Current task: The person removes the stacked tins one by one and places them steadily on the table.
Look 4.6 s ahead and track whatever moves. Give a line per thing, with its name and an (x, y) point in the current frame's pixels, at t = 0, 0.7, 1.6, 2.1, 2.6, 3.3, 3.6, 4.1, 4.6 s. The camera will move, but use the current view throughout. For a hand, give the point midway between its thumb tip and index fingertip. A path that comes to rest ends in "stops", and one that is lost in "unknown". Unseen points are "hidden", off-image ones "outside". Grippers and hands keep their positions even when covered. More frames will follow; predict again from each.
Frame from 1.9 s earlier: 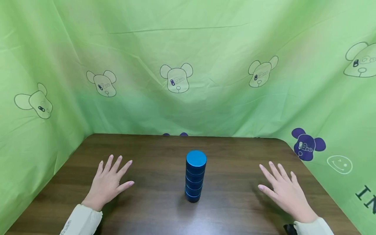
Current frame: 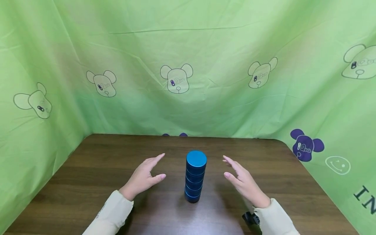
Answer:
round blue metal tin: (196, 163) (196, 163) (194, 163) (195, 163) (200, 161) (220, 159) (229, 161) (236, 163) (233, 172)
left hand: (175, 164) (195, 164) (205, 167) stops
right hand: (234, 164) (212, 161) (203, 160) (204, 160) (210, 159) (229, 159) (238, 159) (245, 162) (241, 170)

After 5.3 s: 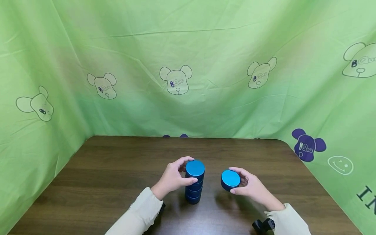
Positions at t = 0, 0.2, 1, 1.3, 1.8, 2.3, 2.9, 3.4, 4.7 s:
round blue metal tin: (230, 180) (231, 183) (231, 189) (230, 190) (230, 191) (230, 193) stops
right hand: (239, 179) (240, 181) (240, 187) (239, 188) (239, 190) (239, 191) (240, 191) (240, 192) (239, 167)

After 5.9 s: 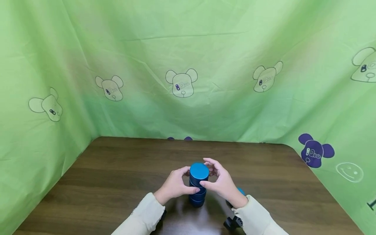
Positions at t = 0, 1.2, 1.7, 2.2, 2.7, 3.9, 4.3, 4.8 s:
round blue metal tin: (199, 174) (200, 175) (203, 174) (216, 172) (237, 175) (268, 183) (266, 187) (264, 191)
right hand: (211, 170) (208, 173) (211, 173) (225, 170) (246, 172) (278, 181) (276, 186) (274, 190)

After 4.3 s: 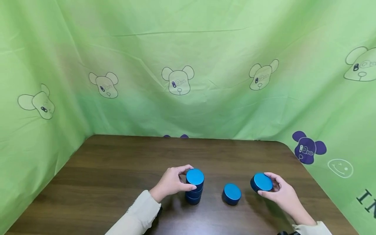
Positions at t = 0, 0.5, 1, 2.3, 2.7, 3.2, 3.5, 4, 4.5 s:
round blue metal tin: (261, 183) (259, 188) (256, 190) (253, 193) stops
right hand: (271, 183) (269, 186) (266, 188) (261, 191) (261, 192) (262, 192) (262, 192) (262, 192) (262, 180)

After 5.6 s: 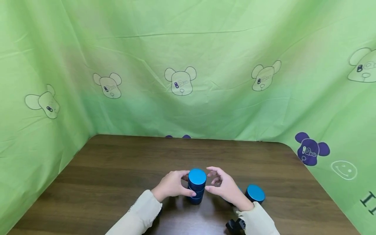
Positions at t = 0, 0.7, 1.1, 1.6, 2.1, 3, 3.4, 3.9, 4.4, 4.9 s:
round blue metal tin: (197, 180) (197, 180) (197, 180) (200, 177) (211, 178) (233, 179) (240, 177) (249, 174) (257, 175) (266, 179)
right hand: (216, 177) (207, 177) (207, 178) (211, 176) (220, 177) (242, 179) (251, 176) (260, 173) (268, 175) (278, 179)

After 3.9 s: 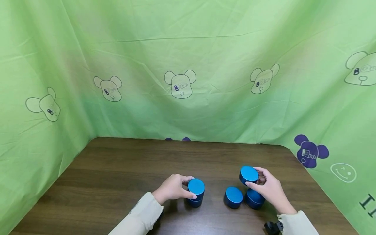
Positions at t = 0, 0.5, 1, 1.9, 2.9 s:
round blue metal tin: (248, 176) (257, 178) (266, 181) (281, 186) (278, 193)
right hand: (260, 175) (268, 177) (277, 181) (293, 186) (290, 192)

